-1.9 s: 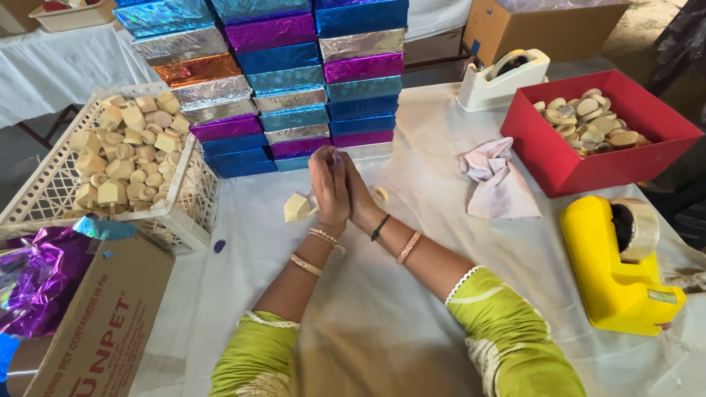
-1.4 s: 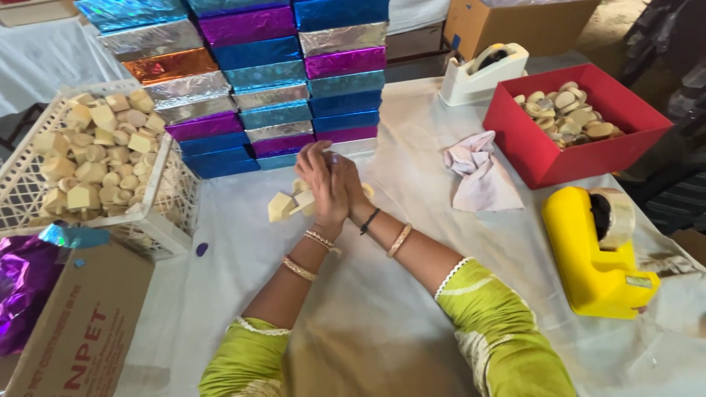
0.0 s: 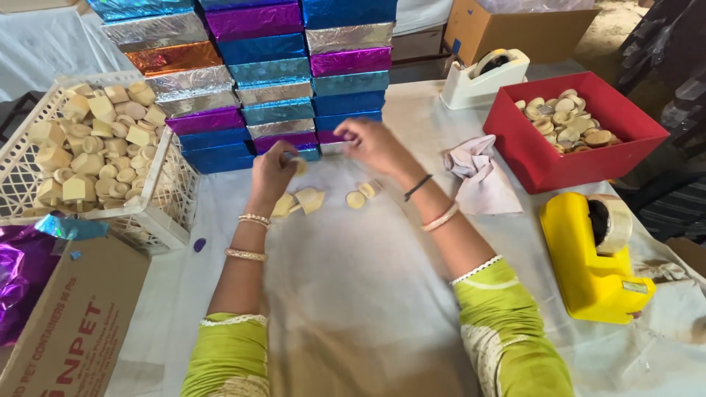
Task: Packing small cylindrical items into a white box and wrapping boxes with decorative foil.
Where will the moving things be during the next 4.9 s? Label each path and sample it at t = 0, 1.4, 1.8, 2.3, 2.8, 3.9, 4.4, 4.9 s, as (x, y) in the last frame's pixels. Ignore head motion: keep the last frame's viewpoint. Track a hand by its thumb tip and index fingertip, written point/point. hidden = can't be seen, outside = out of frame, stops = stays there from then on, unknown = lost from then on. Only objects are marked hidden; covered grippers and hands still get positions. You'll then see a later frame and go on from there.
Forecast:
pale pink cloth: (481, 176) (463, 182) (400, 159) (335, 171) (345, 165) (355, 142) (353, 145) (337, 167)
wooden spinning top: (310, 200) (310, 200) (317, 192) (332, 168) (348, 141) (340, 194) stops
wooden spinning top: (285, 205) (285, 205) (285, 205) (285, 205) (285, 205) (304, 184) (341, 144) (342, 134)
left hand: (294, 164)/(293, 153) (290, 150)/(287, 162) (320, 205)/(315, 185) (345, 157)/(343, 141) (355, 156)/(342, 128) (309, 194)/(297, 177) (360, 160)/(351, 127) (349, 152)/(340, 120)
right hand: (342, 146)/(340, 137) (456, 156)/(454, 143) (381, 126)/(382, 109) (355, 124)/(350, 124) (373, 135)/(355, 125) (378, 109)/(361, 108) (387, 111)/(366, 106) (357, 131)/(341, 122)

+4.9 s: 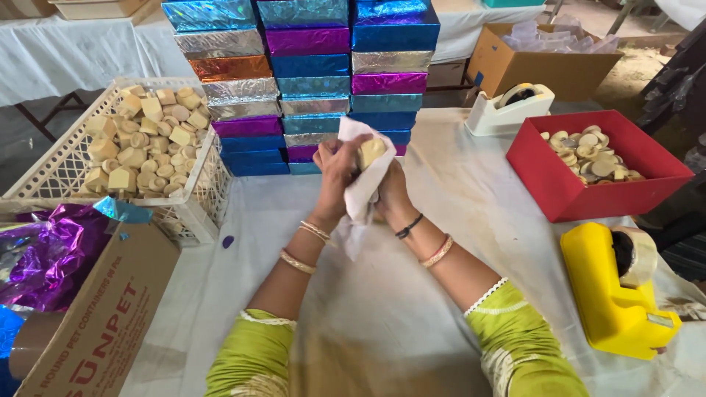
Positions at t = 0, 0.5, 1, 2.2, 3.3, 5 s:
pale pink cloth: (364, 182) (391, 224) (414, 192) (446, 216) (459, 189) hidden
wooden spinning top: (357, 210) (357, 210) hidden (403, 204) (375, 218) (349, 200)
wooden spinning top: (372, 151) (333, 193) (326, 192) stops
left hand: (374, 169)/(369, 138) (338, 204)/(329, 186) (384, 217)/(386, 205) (407, 215)/(407, 207) (385, 220)/(384, 212) outside
right hand: (381, 149)/(366, 140) (380, 196)/(378, 182) (407, 159)/(400, 158) (423, 205)/(417, 193) (446, 152)/(442, 147) unknown

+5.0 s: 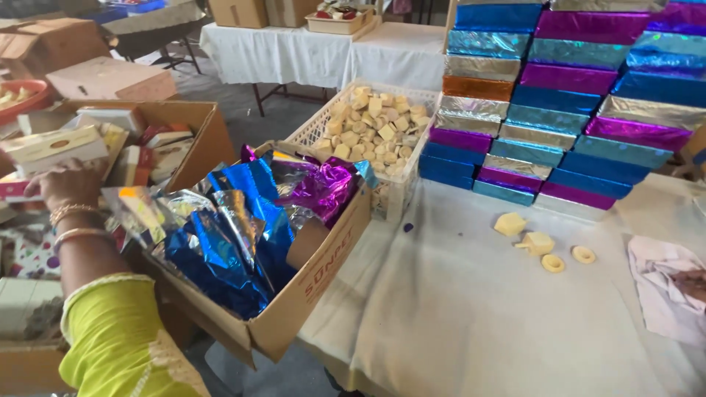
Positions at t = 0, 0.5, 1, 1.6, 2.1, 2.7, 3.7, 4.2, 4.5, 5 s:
pale pink cloth: hidden (668, 282) (689, 271) outside stops
printed box lid with pink sides: (57, 149) (81, 154) (297, 169) outside outside (635, 258) (654, 244) (670, 247) (676, 245) outside
white box base: hidden hidden hidden (628, 199) (650, 238) (572, 265) (579, 260) (591, 263) (594, 264) (584, 254)
left hand: (101, 175)/(104, 164) (120, 160)/(115, 147) unknown

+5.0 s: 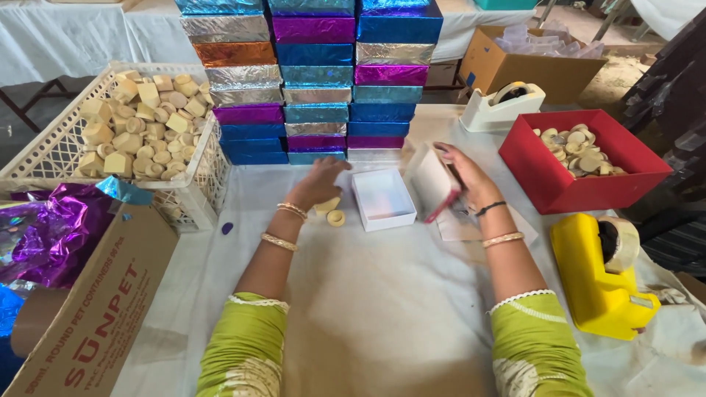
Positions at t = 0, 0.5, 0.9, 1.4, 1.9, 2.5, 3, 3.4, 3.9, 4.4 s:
wooden spinning top: (330, 203) (330, 203) (330, 203) (330, 203) (330, 203) (330, 203) (330, 203) (329, 206) (390, 211) (388, 213)
wooden spinning top: (315, 189) (317, 188) (323, 163) (384, 186) stops
printed box lid with pink sides: (432, 182) (474, 215) stops
left hand: (339, 192)/(350, 168) (313, 200)/(329, 184) (324, 173)/(323, 154) (374, 196)/(373, 184) (367, 192)/(370, 182) (364, 190)/(369, 174) (337, 202)/(337, 186) (329, 208)/(326, 180) (384, 212)/(377, 201) (378, 210)/(376, 209)
right hand: (445, 154)/(432, 149) (441, 174)/(434, 165) (416, 222)/(410, 209) stops

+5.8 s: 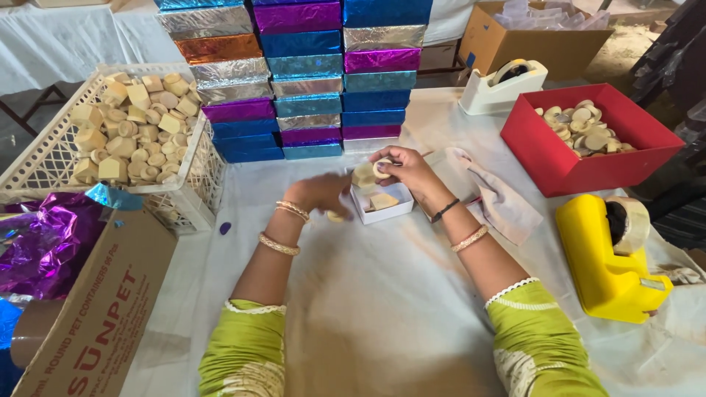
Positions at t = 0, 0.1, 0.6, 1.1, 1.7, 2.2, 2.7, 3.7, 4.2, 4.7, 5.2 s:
small round wooden cap: (334, 216) (339, 208) (365, 161) (370, 166) (374, 168) (379, 164) (383, 177) (386, 188) (386, 188) (386, 188) hidden
small round wooden cap: (382, 168) (385, 167) (378, 167) (376, 168) (378, 167) (382, 163) (385, 176) (386, 187) (386, 187) (386, 187) hidden
printed box lid with pink sides: (461, 203) (461, 203) (461, 203) (461, 203) (461, 203) (461, 203) (461, 203) (432, 202) (433, 197) (424, 180) (375, 153)
left hand: (354, 211)/(347, 184) (346, 226)/(340, 202) (373, 175)/(366, 154) (375, 175)/(366, 160) (377, 176)/(373, 161) (380, 178)/(376, 159) (359, 176)/(357, 163) (354, 181)/(351, 172) (353, 170)/(350, 163) (350, 156)/(349, 150) (347, 135)/(336, 114)
right hand: (377, 167)/(372, 161) (380, 165)/(373, 161) (389, 145)/(371, 153) (379, 157)/(370, 151) (379, 161)/(378, 159) (377, 172)/(380, 159) (379, 188)/(386, 163) (405, 175)/(411, 168) (414, 212)/(412, 191) (435, 203)/(439, 198) (428, 136)/(419, 131)

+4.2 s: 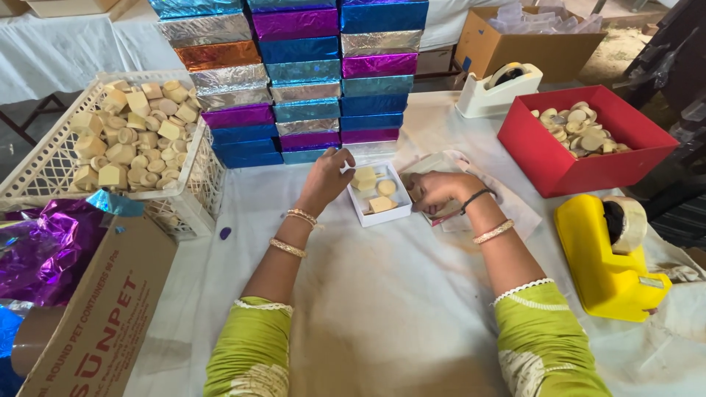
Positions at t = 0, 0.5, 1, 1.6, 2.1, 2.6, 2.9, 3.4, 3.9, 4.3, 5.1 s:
printed box lid with pink sides: (435, 195) (425, 178) (382, 147) (383, 177) (382, 182) (383, 187) (376, 191) (349, 211) (354, 223) (349, 228) (333, 226)
left hand: (353, 171)/(350, 164) (350, 158)/(348, 151) (346, 136)/(335, 115) (357, 166)/(351, 159) (358, 172)/(352, 162) (391, 201)/(384, 168) (392, 203)/(385, 169) (387, 194)/(380, 164) (312, 190)/(311, 180) (0, 237)/outside outside
right hand: (413, 212)/(411, 192) (435, 203)/(439, 198) (427, 137)/(419, 132) (404, 170)/(404, 165) (400, 181)/(401, 175) (406, 191)/(400, 175) (400, 190)/(393, 163) (393, 189)/(383, 162) (396, 190)/(385, 164) (394, 188)/(386, 164) (394, 184)/(387, 160)

